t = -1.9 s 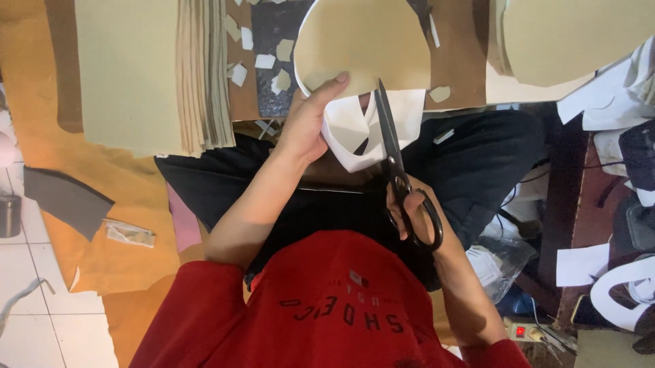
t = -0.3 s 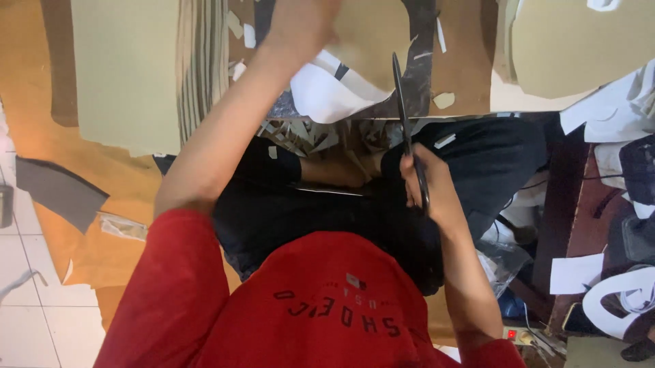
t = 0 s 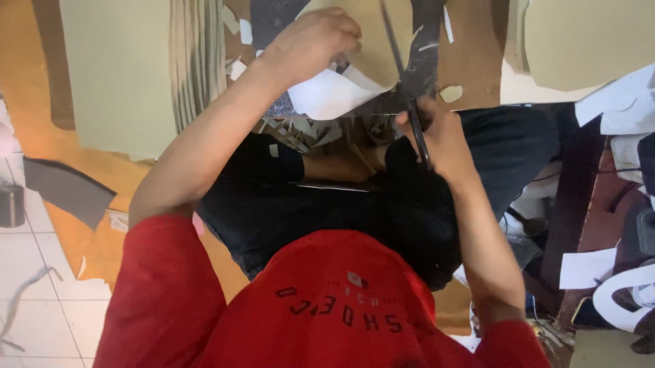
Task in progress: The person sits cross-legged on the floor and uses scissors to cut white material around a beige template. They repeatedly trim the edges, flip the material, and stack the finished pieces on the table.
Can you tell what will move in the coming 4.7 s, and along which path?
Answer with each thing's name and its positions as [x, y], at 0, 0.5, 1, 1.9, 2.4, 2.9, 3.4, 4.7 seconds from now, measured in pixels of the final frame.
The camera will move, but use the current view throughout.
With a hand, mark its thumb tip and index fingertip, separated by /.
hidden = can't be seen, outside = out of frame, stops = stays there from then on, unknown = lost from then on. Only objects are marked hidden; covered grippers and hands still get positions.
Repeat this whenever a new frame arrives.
black scissors: [411, 102] [397, 97] [399, 87] [401, 54] [406, 54] [402, 55] [428, 42] [464, 7]
beige and white shoe upper: [358, 56] [360, 51] [358, 43] [356, 32] [353, 30] [353, 23] [352, 29] [363, 61]
left hand: [341, 43]/[354, 50] [356, 30]/[353, 40] [324, 56]/[350, 50] [342, 64]/[338, 34] [330, 54]/[337, 50] [332, 46]/[336, 45] [295, 9]/[297, 6] [345, 43]/[337, 37]
right hand: [395, 116]/[405, 127] [428, 113]/[394, 146] [443, 86]/[410, 138] [445, 57]/[431, 111] [447, 56]/[453, 107] [437, 57]/[435, 108] [456, 60]/[446, 96] [352, 70]/[386, 0]

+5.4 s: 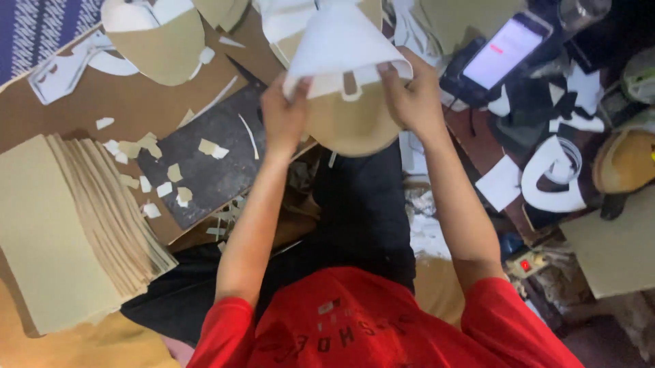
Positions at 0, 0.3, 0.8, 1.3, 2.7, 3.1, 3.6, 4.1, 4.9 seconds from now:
black scissors: [256, 84] [256, 84] [256, 84] [256, 84] [212, 97] [232, 123] [262, 207] [252, 203] [248, 215]
beige and white shoe upper: [348, 82] [355, 79] [330, 52] [326, 25] [291, 85] stops
beige and white shoe upper: [156, 33] [156, 33] [156, 33] [156, 33] [125, 184] [203, 169] [212, 164] [212, 161] [207, 164]
left hand: [303, 83]/[306, 68] [314, 69]/[314, 69] [278, 20]/[270, 46] [276, 9]/[260, 13] [170, 149]/[158, 124] [215, 163]/[193, 148] [225, 167]/[227, 161] [223, 167]/[224, 161] [212, 175]/[207, 172]
right hand: [385, 64]/[380, 62] [390, 43]/[382, 21] outside outside [203, 147]/[198, 105] [228, 140]/[237, 114] [273, 202]/[273, 235] [258, 199]/[267, 232] [249, 219]/[272, 250]

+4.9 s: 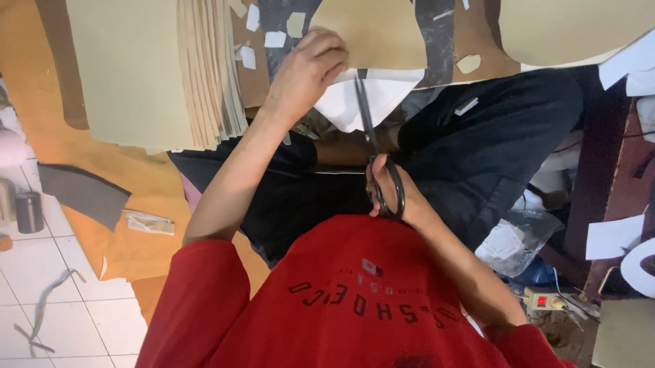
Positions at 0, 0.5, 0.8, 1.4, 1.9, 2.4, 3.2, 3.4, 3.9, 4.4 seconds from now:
black scissors: [372, 143] [362, 134] [362, 135] [416, 104] [429, 110] [435, 110] [431, 109] [434, 111] [434, 110] [452, 92]
beige and white shoe upper: [368, 56] [363, 58] [364, 56] [368, 54] [373, 54] [381, 66] [382, 66] [381, 65] [381, 66] [377, 70]
left hand: [350, 67]/[346, 60] [348, 66]/[347, 56] [348, 65]/[348, 59] [354, 42]/[354, 44] [347, 54]/[367, 58] [372, 95]/[371, 63] [374, 91]/[375, 58] [372, 95]/[375, 60] [371, 98]/[374, 60] [317, 36]/[330, 29]
right hand: [377, 152]/[369, 191] [355, 137]/[356, 171] [348, 144]/[353, 162] [402, 119]/[413, 128] [467, 105]/[428, 151] [481, 91]/[448, 155] [477, 88]/[443, 155] [483, 91]/[452, 154] [482, 90]/[456, 149] [490, 103]/[451, 130]

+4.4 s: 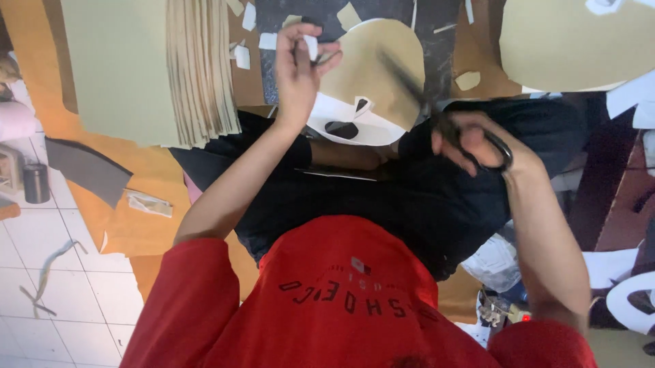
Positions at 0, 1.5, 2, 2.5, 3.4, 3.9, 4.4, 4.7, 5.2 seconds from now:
black scissors: [435, 114] outside stops
beige and white shoe upper: [365, 82] [330, 36] [339, 33] [323, 44] [554, 75] [602, 20] outside outside outside
stack of beige and white shoe uppers: [578, 37] [578, 37] [578, 37] [578, 37] [578, 37] [578, 37] outside outside outside
left hand: [306, 43]/[318, 37] outside outside [301, 69]/[242, 36] [521, 6]/outside outside outside outside outside
right hand: [472, 130]/[437, 149] [339, 79]/[363, 88] [324, 84]/[315, 43] [324, 44]/[332, 2] [653, 78]/[651, 59] outside outside outside outside

